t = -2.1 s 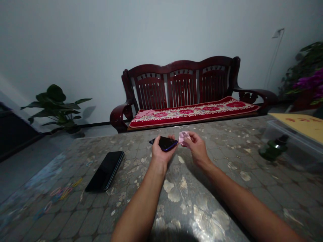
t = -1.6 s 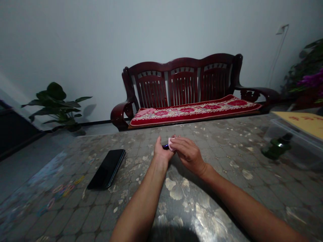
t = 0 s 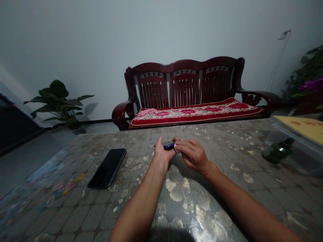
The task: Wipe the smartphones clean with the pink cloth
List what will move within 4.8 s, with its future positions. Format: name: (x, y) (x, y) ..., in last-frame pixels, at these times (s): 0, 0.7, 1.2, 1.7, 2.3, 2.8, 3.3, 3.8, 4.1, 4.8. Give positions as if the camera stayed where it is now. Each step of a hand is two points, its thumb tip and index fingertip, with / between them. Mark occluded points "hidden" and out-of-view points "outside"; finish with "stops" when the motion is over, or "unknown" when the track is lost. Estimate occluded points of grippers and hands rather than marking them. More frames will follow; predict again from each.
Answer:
black smartphone with blue edges: (168, 146) (169, 146) (170, 146) (169, 145) (170, 142) (170, 140) stops

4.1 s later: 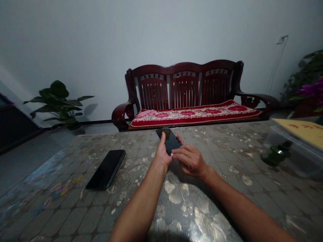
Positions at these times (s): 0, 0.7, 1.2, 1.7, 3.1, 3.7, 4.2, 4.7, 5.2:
black smartphone with blue edges: (170, 141) (169, 140) (170, 140) (174, 143) (184, 141) (184, 145) (182, 144) (179, 144) (176, 144)
small pink cloth: (173, 155) (176, 154) (175, 154) (183, 141) (198, 131) (194, 134) (193, 131) (183, 146) (199, 155)
left hand: (164, 133)/(176, 134) (165, 133)/(176, 135) (165, 133)/(176, 136) (182, 140)/(182, 142) (191, 154)/(189, 145) (191, 155)/(189, 143) (185, 144)/(190, 143) (174, 135)/(187, 143) (168, 135)/(184, 142)
right hand: (181, 159)/(173, 158) (182, 157)/(175, 156) (183, 157)/(175, 156) (190, 144)/(182, 141) (199, 135)/(193, 129) (198, 139)/(190, 134) (198, 136)/(189, 131) (189, 149)/(182, 149) (199, 156)/(197, 155)

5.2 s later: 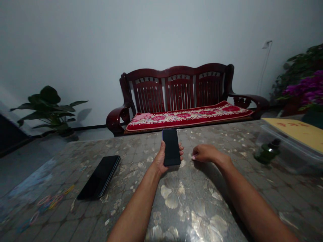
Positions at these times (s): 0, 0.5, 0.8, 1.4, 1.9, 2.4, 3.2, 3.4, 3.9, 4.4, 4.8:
black smartphone with blue edges: (171, 147) (176, 153) (176, 153) (178, 156) (179, 158) (178, 161) (176, 164) stops
small pink cloth: (194, 157) (199, 161) stops
left hand: (163, 139)/(179, 145) (167, 143)/(184, 152) (167, 144)/(185, 153) (169, 145)/(186, 154) (172, 148)/(184, 157) (173, 178)/(167, 164) (170, 180)/(175, 175) stops
right hand: (195, 158)/(193, 157) (175, 132)/(176, 135) (174, 134)/(177, 138) (173, 138)/(178, 140) (174, 140)/(179, 141) (172, 144)/(178, 145) (169, 149)/(172, 151) (168, 148)/(170, 151) stops

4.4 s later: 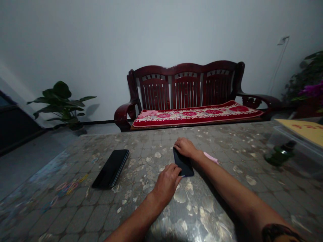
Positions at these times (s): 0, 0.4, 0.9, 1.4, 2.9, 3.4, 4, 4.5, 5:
small pink cloth: (210, 158) (210, 158) (206, 157) (200, 152) (179, 155) (181, 159) (183, 155) (181, 158) (181, 161)
right hand: (175, 146)/(176, 149) (177, 145)/(176, 147) (204, 162)/(203, 151) (199, 153)/(196, 153) (181, 155)/(179, 156) (183, 158)/(181, 159) (184, 158)/(181, 159) (185, 159)/(181, 161) (186, 161)/(182, 162)

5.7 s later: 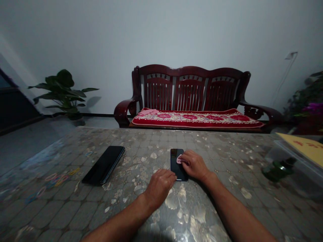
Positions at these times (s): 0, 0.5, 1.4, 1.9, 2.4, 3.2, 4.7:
small pink cloth: (180, 160) (180, 160) (178, 163) (179, 164) (179, 162) (176, 153) (179, 158)
right hand: (184, 163)/(179, 163) (185, 163)/(179, 164) (184, 166)/(178, 167) (184, 167)/(179, 168) (183, 164)/(178, 164) (179, 155)/(175, 155) (184, 161)/(180, 162)

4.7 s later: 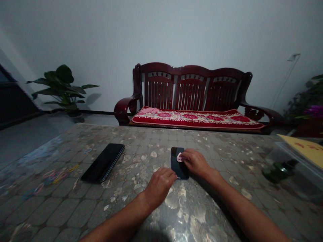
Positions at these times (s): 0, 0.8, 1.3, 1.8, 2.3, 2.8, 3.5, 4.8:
small pink cloth: (180, 157) (182, 168) (182, 171) (178, 162) (177, 155) (176, 151) (174, 159) (178, 164)
right hand: (185, 160)/(180, 161) (188, 171)/(183, 172) (188, 173)/(183, 172) (183, 164)/(179, 163) (180, 157)/(177, 156) (179, 152)/(177, 152) (177, 158)/(174, 158) (182, 166)/(179, 166)

